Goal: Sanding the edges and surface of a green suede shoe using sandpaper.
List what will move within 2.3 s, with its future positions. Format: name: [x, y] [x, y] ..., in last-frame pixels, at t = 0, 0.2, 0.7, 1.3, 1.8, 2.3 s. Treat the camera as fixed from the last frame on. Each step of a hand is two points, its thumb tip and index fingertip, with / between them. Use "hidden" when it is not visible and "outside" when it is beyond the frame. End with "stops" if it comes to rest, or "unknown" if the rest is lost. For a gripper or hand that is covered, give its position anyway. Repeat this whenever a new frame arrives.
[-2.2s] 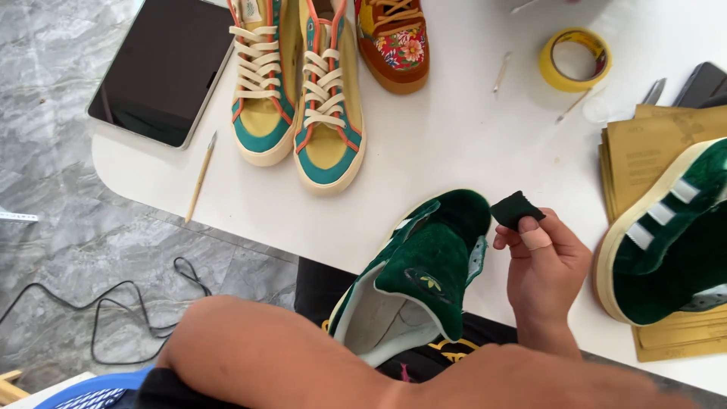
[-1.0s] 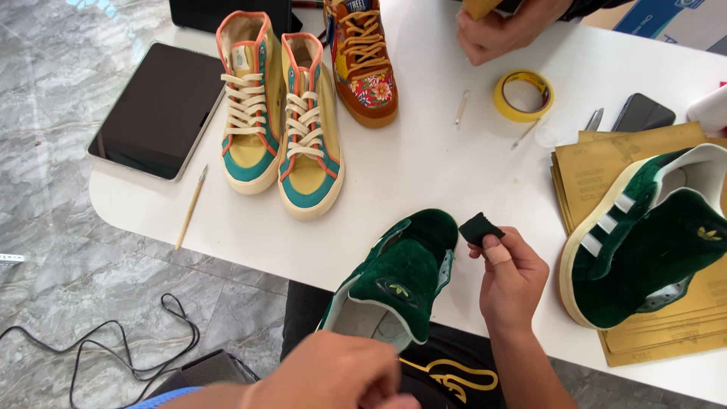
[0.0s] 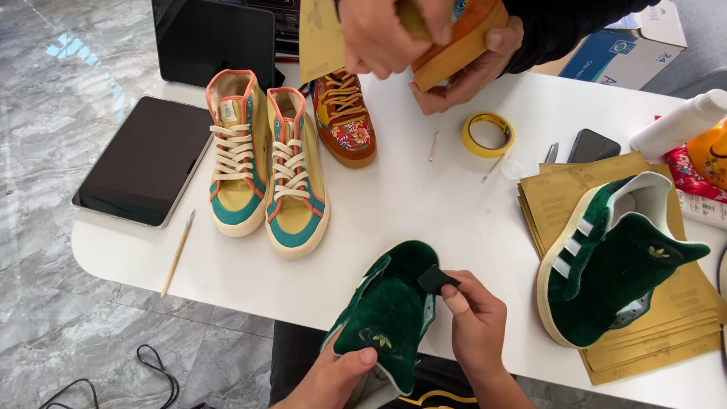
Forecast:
small piece of sandpaper: [436, 281] [440, 290] [443, 297] [454, 281] [454, 281] [460, 293]
left hand: [372, 347]/[385, 308] [370, 350]/[380, 316] [370, 361]/[379, 323] [373, 376]/[386, 328] [372, 377]/[383, 331] [368, 373]/[376, 328]
right hand: [445, 290]/[436, 279] [450, 299]/[441, 289] [454, 306]/[445, 295] [470, 286]/[459, 273] [467, 289]/[465, 274] [465, 308]/[482, 314]

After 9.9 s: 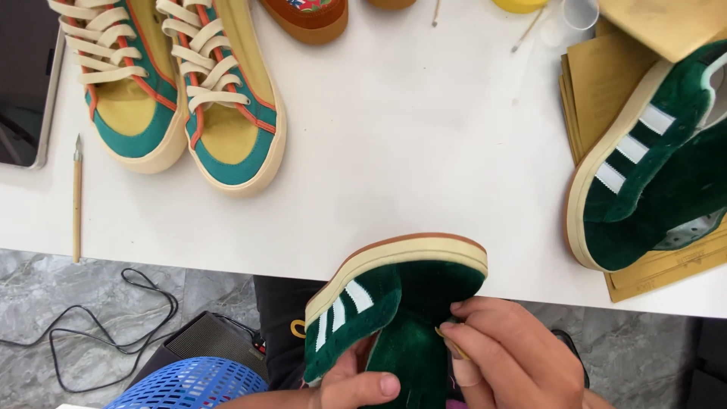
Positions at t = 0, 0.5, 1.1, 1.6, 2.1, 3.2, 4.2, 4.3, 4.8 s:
green suede sneaker with white stripes: [395, 335] [387, 334] [408, 318] [373, 330] [376, 335] [386, 317] [379, 330] [377, 331] [386, 322]
small piece of sandpaper: [452, 343] [442, 346] [431, 333] [420, 321] [421, 308] [411, 315] [413, 314] [413, 314] [446, 319]
left hand: [384, 379]/[405, 309] [375, 389]/[402, 300] [376, 363]/[403, 269] [317, 241]/[340, 156] [347, 257]/[360, 200] [375, 315]/[371, 236] [369, 331]/[363, 244] [360, 336]/[359, 252] [332, 298]/[344, 220]
right hand: [447, 338]/[451, 325] [432, 345]/[440, 333] [448, 280]/[447, 270] [423, 320]/[422, 312] [420, 303]/[421, 293] [412, 312]/[406, 306] [404, 315]/[397, 319] [408, 314]/[401, 312] [445, 324]/[450, 306]

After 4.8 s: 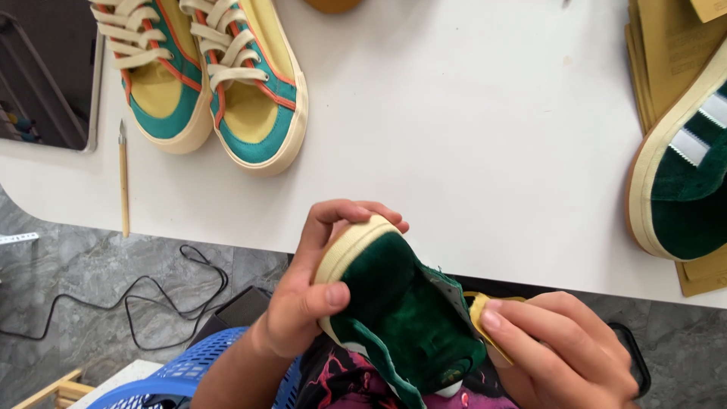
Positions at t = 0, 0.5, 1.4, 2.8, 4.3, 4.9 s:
green suede sneaker with white stripes: [407, 318] [399, 301] [406, 295] [412, 293] [405, 297] [406, 311]
small piece of sandpaper: [484, 320] [439, 291] [434, 307] [427, 323] [429, 294] [448, 309]
left hand: [347, 289]/[368, 209] [351, 274]/[367, 200] [374, 294]/[385, 216] [375, 314]/[391, 226] [361, 296]/[369, 217] [357, 299]/[371, 217]
right hand: [484, 326]/[487, 306] [438, 293]/[441, 287] [425, 307]/[417, 317] [425, 329]/[419, 339] [440, 319]/[431, 287] [455, 312]/[438, 311]

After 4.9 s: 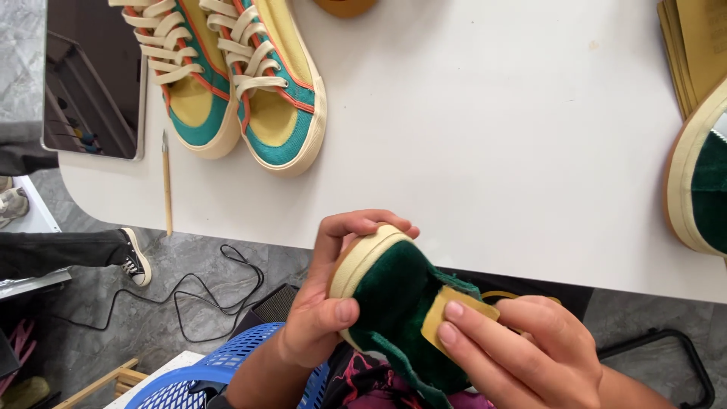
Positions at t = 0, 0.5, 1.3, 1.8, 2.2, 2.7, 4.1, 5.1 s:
green suede sneaker with white stripes: [404, 318] [398, 322] [426, 321] [430, 317] stops
small piece of sandpaper: [452, 317] [415, 304] [423, 244] [443, 226] [445, 236] [436, 234] [441, 221] [427, 231]
left hand: [352, 304]/[373, 222] [352, 296]/[382, 219] [394, 200]/[444, 182] [400, 197]/[452, 187] stops
right hand: [460, 320]/[439, 318] [424, 314]/[415, 298] [445, 267]/[417, 245] [463, 258]/[436, 238] [462, 264]/[437, 239] [458, 247]/[447, 230] [462, 258]/[435, 237] [440, 246]/[427, 226]

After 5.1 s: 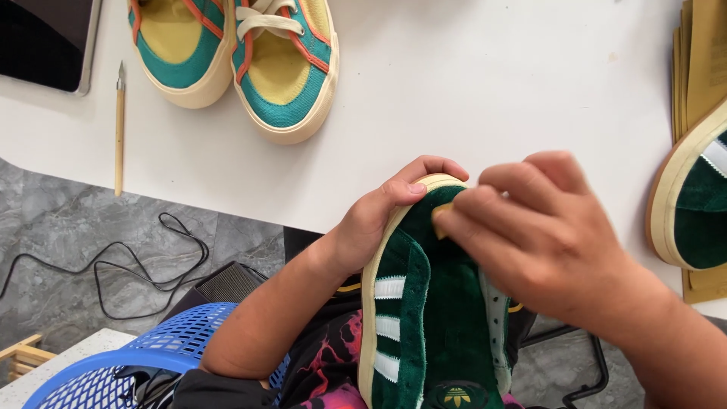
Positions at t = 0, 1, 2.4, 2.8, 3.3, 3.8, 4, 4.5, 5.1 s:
green suede sneaker with white stripes: [434, 304] [429, 307] [425, 309] [429, 304] [432, 315] [427, 326] [427, 327] [421, 327] [419, 322]
small piece of sandpaper: [442, 219] [438, 213] [454, 208] [472, 188] [464, 223] [470, 227] [459, 261] [454, 245] [466, 248]
left hand: [419, 183]/[464, 175] [414, 184]/[467, 177] [410, 184]/[463, 177] [407, 179]/[467, 175] [414, 193]/[478, 181] [413, 220]/[485, 184] [418, 226]/[488, 190] [420, 231]/[487, 192] [413, 224]/[479, 186]
right hand: [454, 235]/[443, 214] [454, 244]/[433, 232] [471, 222]/[448, 199] [492, 203]/[480, 185] [471, 230]/[470, 217] [482, 262]/[467, 239] [470, 284]/[446, 269] [463, 279]/[439, 257] [467, 283]/[445, 262]

